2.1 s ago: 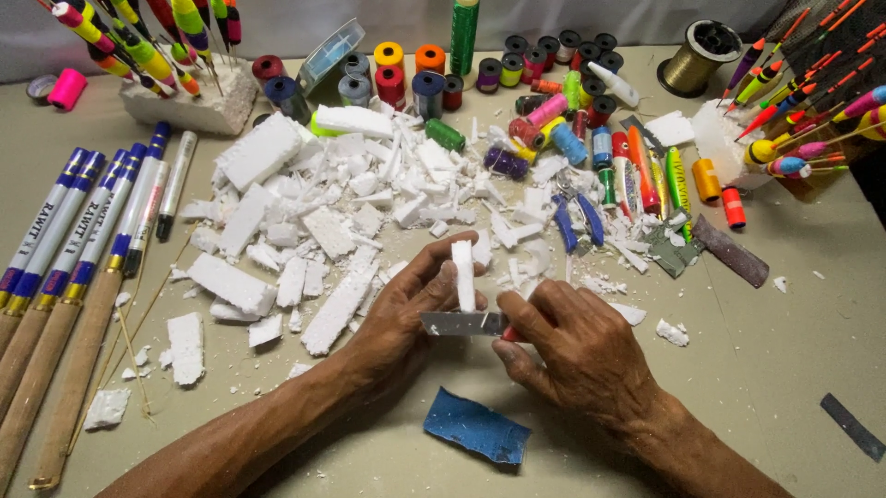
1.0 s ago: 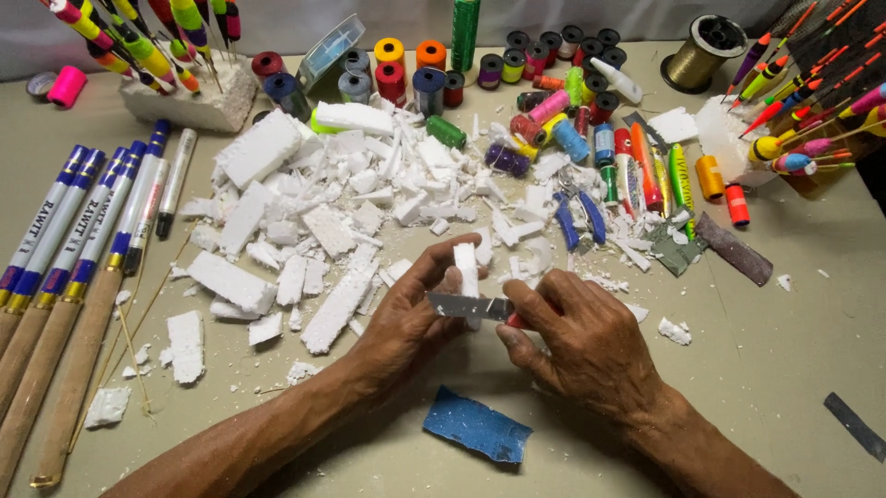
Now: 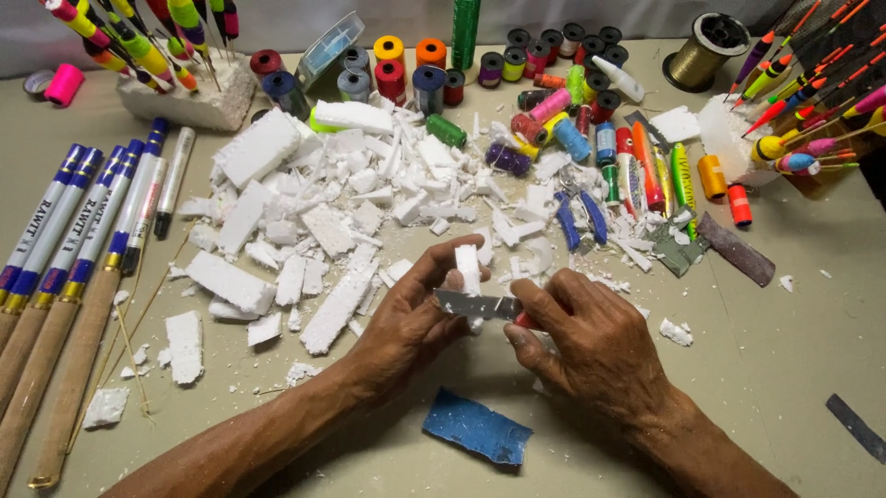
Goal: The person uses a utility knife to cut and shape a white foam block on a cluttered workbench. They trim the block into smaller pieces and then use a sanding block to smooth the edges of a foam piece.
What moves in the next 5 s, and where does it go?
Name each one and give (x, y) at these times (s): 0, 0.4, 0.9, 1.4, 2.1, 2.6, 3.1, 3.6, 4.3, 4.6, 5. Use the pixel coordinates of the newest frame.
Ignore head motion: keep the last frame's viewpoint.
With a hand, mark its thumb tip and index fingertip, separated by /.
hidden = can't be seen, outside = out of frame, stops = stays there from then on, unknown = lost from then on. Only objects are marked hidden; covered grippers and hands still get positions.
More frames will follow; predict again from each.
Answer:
small white foam piece: (469, 284) (478, 293) (479, 294) (483, 303) (483, 306) (495, 326) (487, 319) (477, 310) (478, 289) (466, 271) (468, 268)
red utility knife: (515, 311) (514, 309) (520, 304) (522, 301) (518, 304) (521, 302) (528, 295) (517, 303) (524, 297) (508, 318) (510, 315)
left hand: (458, 276)/(482, 245) (468, 287)/(492, 252) (467, 295)/(491, 257) (478, 301)/(497, 262) (475, 302)/(499, 269) (490, 315)/(512, 279) (480, 304)/(507, 266) (474, 300)/(499, 261) (470, 280)/(482, 240) (455, 262)/(465, 224) (458, 264)/(468, 222)
right hand: (513, 325)/(515, 298) (510, 326)/(513, 295) (519, 321)/(521, 288) (520, 317)/(523, 283) (518, 322)/(518, 287) (516, 320)/(515, 278) (526, 311)/(519, 278) (516, 323)/(512, 283) (516, 311)/(519, 291) (508, 332)/(509, 310) (512, 329)/(510, 307)

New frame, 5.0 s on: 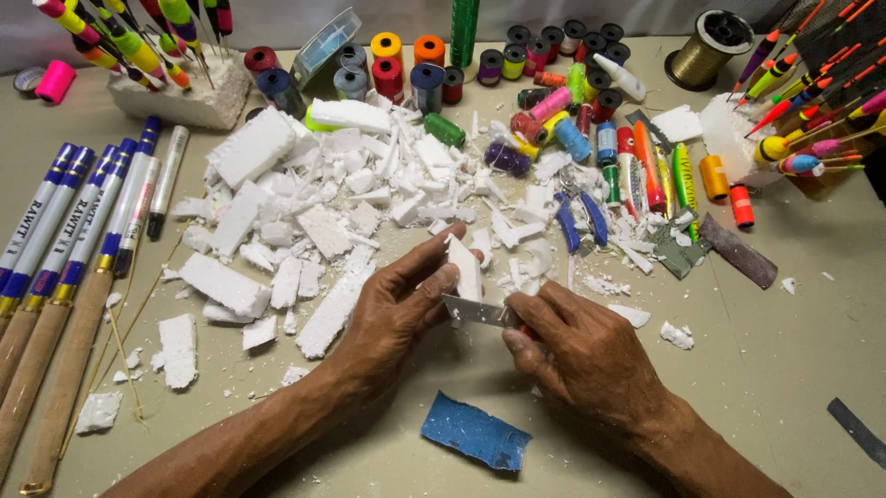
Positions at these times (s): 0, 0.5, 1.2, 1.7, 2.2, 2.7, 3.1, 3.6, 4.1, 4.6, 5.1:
small white foam piece: (467, 273) (479, 285) (484, 301) (486, 316) (490, 330) (492, 336) (491, 332) (468, 290) (424, 248) (422, 242) (417, 228)
red utility knife: (509, 320) (517, 316) (516, 310) (520, 312) (522, 311) (527, 308) (530, 300) (554, 283) (590, 331) stops
blue-backed sandpaper piece: (475, 430) (475, 430) (475, 430) (475, 430) (475, 430) (475, 430) (475, 430) (475, 430) (475, 430) (475, 430) (465, 353)
left hand: (457, 268)/(467, 224) (468, 286)/(480, 242) (473, 301)/(485, 255) (474, 305)/(491, 262) (477, 312)/(501, 268) (484, 319)/(507, 277) (485, 316)/(509, 274) (459, 286)/(481, 235) (418, 240)/(421, 198) (421, 241)/(417, 199) (411, 239)/(417, 200)
right hand: (512, 334)/(509, 312) (514, 331)/(514, 308) (519, 324)/(517, 303) (522, 328)/(520, 305) (522, 328)/(523, 305) (524, 326)/(525, 301) (525, 318)/(524, 294) (536, 292)/(551, 276) (577, 263)/(576, 234) (647, 250)/(657, 235) (492, 375)/(485, 368)

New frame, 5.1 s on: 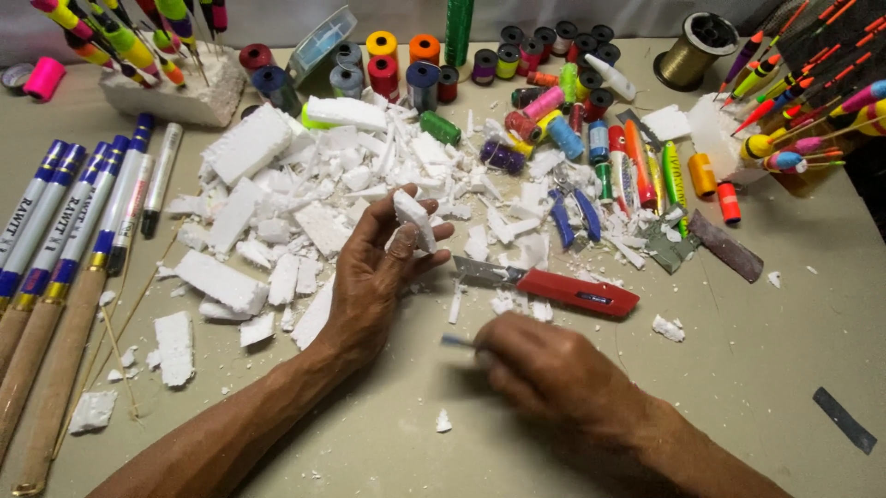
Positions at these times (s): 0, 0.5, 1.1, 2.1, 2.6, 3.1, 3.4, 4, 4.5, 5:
small white foam piece: (415, 220) (439, 233) (449, 228) (437, 226) (450, 237) (456, 239) (454, 236) (460, 243) (448, 234) (454, 235)
blue-backed sandpaper piece: (462, 343) (487, 240) (481, 240) (469, 249) (476, 253) (476, 252) (477, 250) (478, 249) (475, 253) (479, 256)
left hand: (410, 230)/(415, 193) (436, 244)/(438, 218) (458, 246)/(450, 222) (453, 242)/(437, 217) (469, 255)/(449, 228) stops
right hand: (490, 364)/(483, 358) (466, 250)/(466, 240) (482, 254)/(459, 213) (479, 267)/(457, 221) (485, 263)/(462, 216) unknown

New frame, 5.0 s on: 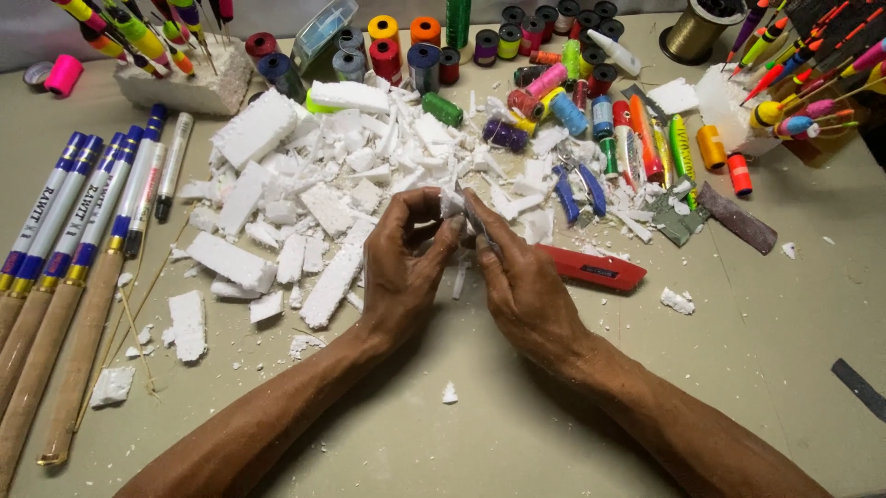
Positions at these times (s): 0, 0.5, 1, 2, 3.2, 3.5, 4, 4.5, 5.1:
small white foam piece: (451, 205) (446, 201) (447, 201) (459, 183) (456, 176) (454, 177) (457, 180) (451, 178) (465, 192)
blue-backed sandpaper piece: (476, 224) (472, 222) (471, 219) (476, 199) (482, 202) stops
left hand: (466, 227)/(452, 202) (463, 225)/(453, 202) (464, 225)/(453, 200) (460, 200)/(456, 177) (464, 196)/(456, 169) (463, 198)/(455, 172) (462, 204)/(461, 178) (455, 192)/(445, 164) (466, 203)/(461, 172)
right hand: (483, 243)/(461, 187) (483, 244)/(461, 188) (481, 239)/(463, 185) (473, 222)/(460, 168) (482, 220)/(469, 168) (480, 223)/(466, 171) (484, 228)/(468, 172) stops

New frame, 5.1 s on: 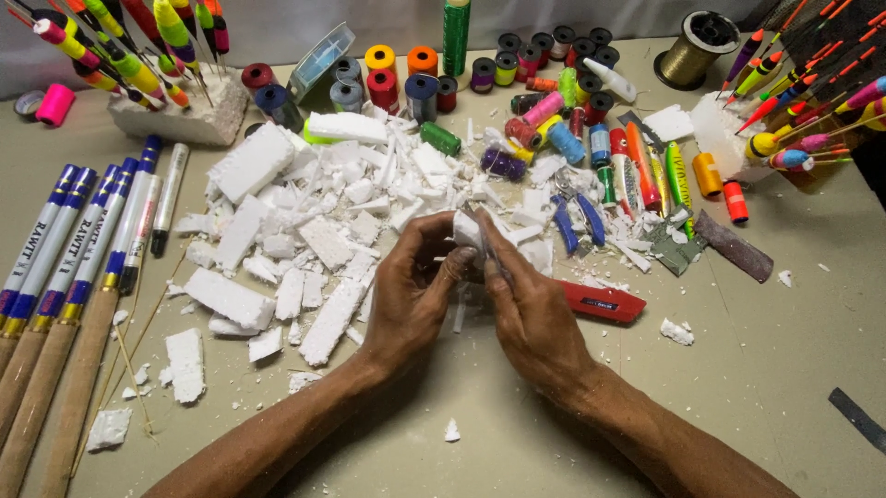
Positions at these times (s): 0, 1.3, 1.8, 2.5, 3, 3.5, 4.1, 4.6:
small white foam piece: (468, 232) (483, 233) (472, 228) (479, 235) (476, 229) (478, 235) (470, 229) (486, 239)
left hand: (470, 245)/(464, 211) (480, 258)/(476, 197) (470, 255)/(464, 197) (474, 252)/(470, 196) (470, 253)/(466, 198) (467, 250)/(459, 192) (475, 254)/(467, 205) (486, 261)/(477, 211)
right hand: (484, 273)/(470, 218) (495, 269)/(484, 212) (493, 272)/(485, 213) (494, 273)/(483, 212) (492, 278)/(482, 218) (497, 267)/(487, 210) (490, 273)/(482, 214) (499, 273)/(488, 218)

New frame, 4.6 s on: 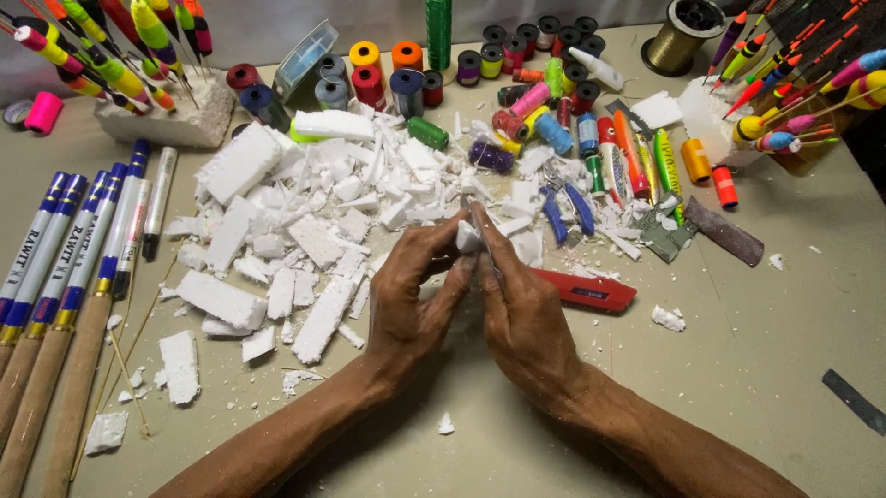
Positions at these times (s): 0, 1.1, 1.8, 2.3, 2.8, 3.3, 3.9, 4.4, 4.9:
left hand: (469, 258)/(458, 209) (459, 251)/(451, 198) (460, 250)/(447, 199) (464, 261)/(454, 211) (465, 262)/(456, 211) (461, 257)/(450, 197) (455, 250)/(442, 198) (472, 257)/(465, 220) (466, 253)/(461, 220)

